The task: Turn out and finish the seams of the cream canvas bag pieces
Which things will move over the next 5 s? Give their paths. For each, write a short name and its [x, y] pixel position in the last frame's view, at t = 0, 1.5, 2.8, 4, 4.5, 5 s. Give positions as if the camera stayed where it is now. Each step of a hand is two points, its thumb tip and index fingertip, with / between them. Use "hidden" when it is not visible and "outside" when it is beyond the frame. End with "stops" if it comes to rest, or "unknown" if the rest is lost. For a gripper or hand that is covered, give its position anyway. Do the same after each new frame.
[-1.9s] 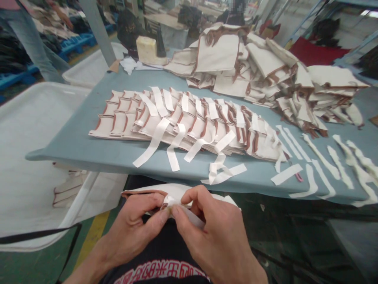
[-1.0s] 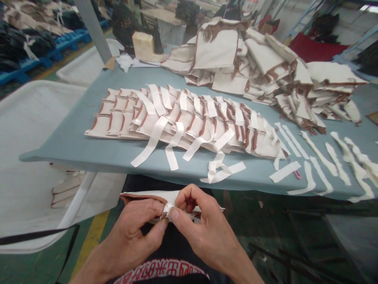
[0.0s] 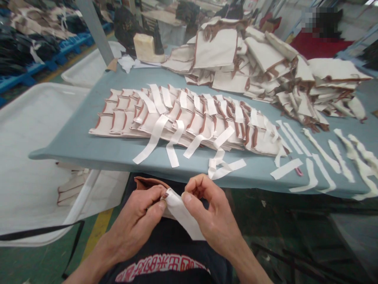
cream canvas bag piece with brown lining and white strap: [172, 207] [163, 214] [163, 218] stops
left hand: [164, 199]/[163, 218] [165, 206]/[167, 216] [156, 207]/[156, 215] [156, 206]/[158, 212] [156, 204]/[155, 212] [155, 203]/[158, 209]
right hand: [185, 193]/[187, 197] [172, 212]/[171, 199] [166, 199]/[163, 186] [171, 196]/[168, 187] [170, 192]/[173, 186] [178, 186]/[182, 190]

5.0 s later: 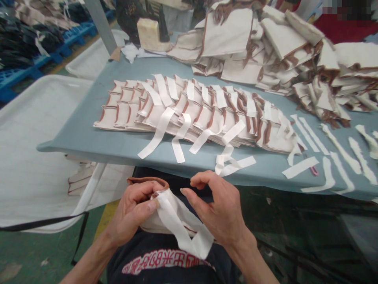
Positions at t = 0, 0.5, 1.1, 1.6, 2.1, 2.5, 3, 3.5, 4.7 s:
cream canvas bag piece with brown lining and white strap: [170, 216] [170, 215] [170, 210] [174, 201] [198, 219] [175, 221] [167, 238] [170, 252] [170, 256]
left hand: [161, 201]/[164, 206] [159, 200]/[164, 204] [159, 183]/[168, 196] [157, 169]/[175, 179] [172, 177]/[179, 196] [159, 214]/[163, 211] [151, 229]/[151, 227] [158, 237]/[148, 236] [153, 224]/[152, 237]
right hand: [185, 183]/[189, 188] [194, 192]/[190, 206] [182, 229]/[181, 215] [193, 200]/[190, 206] [213, 199]/[211, 203] [186, 218]/[181, 221] outside/[180, 253] unknown

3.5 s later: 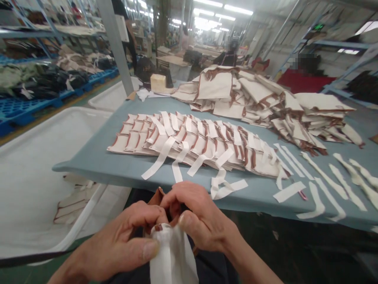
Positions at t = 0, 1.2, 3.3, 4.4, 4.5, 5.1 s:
cream canvas bag piece with brown lining and white strap: [171, 251] [170, 260] [186, 280] [188, 282] [188, 280] [194, 262]
left hand: [160, 245]/[151, 246] [156, 233]/[154, 246] unknown
right hand: [175, 223]/[160, 216] [168, 244]/[178, 243] [179, 268]/[191, 269] [165, 249]/[185, 255] [167, 244]/[185, 253] [188, 216]/[197, 244]

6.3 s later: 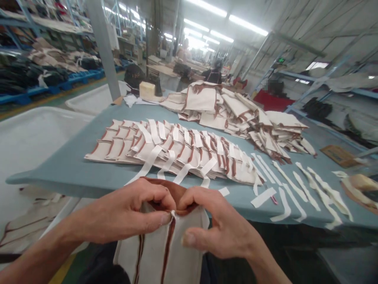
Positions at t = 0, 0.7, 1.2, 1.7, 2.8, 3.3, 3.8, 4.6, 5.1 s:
cream canvas bag piece with brown lining and white strap: [162, 245] [156, 262] [156, 258] [158, 260] [153, 259] [152, 264] [150, 272] [154, 268] [159, 240]
left hand: [165, 217]/[164, 229] [160, 222]/[158, 236] [151, 225]/[152, 236] [153, 216]/[157, 229] [160, 216]/[159, 229] [160, 215]/[156, 228] [149, 228]/[151, 242] [148, 230]/[148, 243] [156, 214]/[153, 230]
right hand: [173, 232]/[181, 218] [164, 226]/[171, 231] [166, 222]/[168, 231] [167, 212]/[165, 215] [169, 215]/[169, 223] [166, 214]/[170, 216] [157, 234]/[152, 223] [160, 229]/[158, 239] [167, 215]/[166, 226]

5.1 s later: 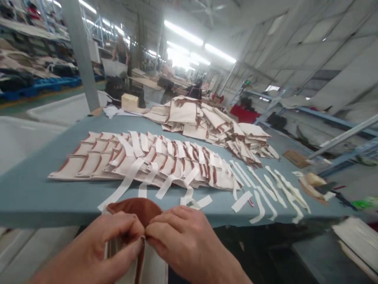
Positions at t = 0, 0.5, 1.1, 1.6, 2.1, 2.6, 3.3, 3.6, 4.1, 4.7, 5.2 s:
cream canvas bag piece with brown lining and white strap: [139, 260] [148, 264] [139, 282] outside outside outside outside outside outside [126, 282] outside
left hand: [137, 233]/[133, 251] [146, 229]/[139, 253] [129, 248]/[122, 266] [125, 237]/[124, 249] [119, 237]/[126, 252] [97, 261]/[139, 244] [131, 249]/[132, 264] [134, 249]/[118, 275] [132, 244]/[120, 272] [132, 217]/[118, 256] [138, 256]/[143, 259]
right hand: [149, 231]/[147, 244] [160, 229]/[158, 246] [150, 248]/[143, 256] [139, 241]/[148, 245] [139, 245]/[147, 246] [127, 248]/[137, 251] [149, 252]/[142, 263] [140, 239]/[155, 260] [136, 245]/[145, 262] [170, 224]/[181, 243] [165, 224]/[156, 235]

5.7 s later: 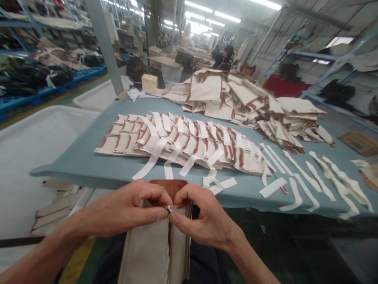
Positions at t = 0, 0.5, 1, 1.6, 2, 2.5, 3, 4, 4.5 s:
left hand: [167, 210]/[167, 221] [159, 213]/[164, 222] [149, 214]/[152, 224] [154, 206]/[158, 217] [152, 212]/[171, 219] [156, 212]/[166, 212] [157, 219]/[146, 233] [165, 211]/[154, 228] [154, 211]/[147, 226]
right hand: [170, 212]/[177, 210] [174, 210]/[176, 213] [169, 213]/[168, 216] [169, 213]/[173, 218] [171, 215]/[173, 217] [178, 216]/[177, 220] [175, 221]/[177, 228] [163, 209]/[180, 225] [170, 219]/[187, 237]

